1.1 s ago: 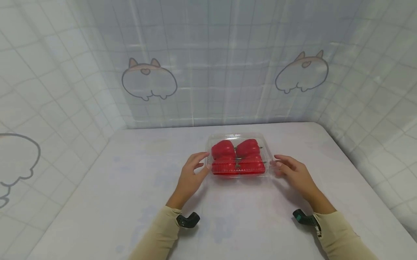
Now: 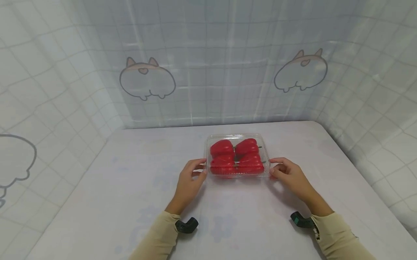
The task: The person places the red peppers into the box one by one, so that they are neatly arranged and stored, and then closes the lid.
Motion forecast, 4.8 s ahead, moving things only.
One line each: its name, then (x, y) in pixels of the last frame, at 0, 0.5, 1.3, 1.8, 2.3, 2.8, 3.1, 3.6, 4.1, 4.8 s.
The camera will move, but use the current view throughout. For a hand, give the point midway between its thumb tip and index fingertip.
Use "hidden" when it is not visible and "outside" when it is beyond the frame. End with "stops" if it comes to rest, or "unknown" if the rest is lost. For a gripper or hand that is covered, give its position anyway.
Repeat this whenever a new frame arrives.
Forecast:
left hand: (200, 166) (200, 166) (197, 165) (198, 168) (199, 169) (199, 169) (200, 169) (200, 169) (201, 169) (199, 175)

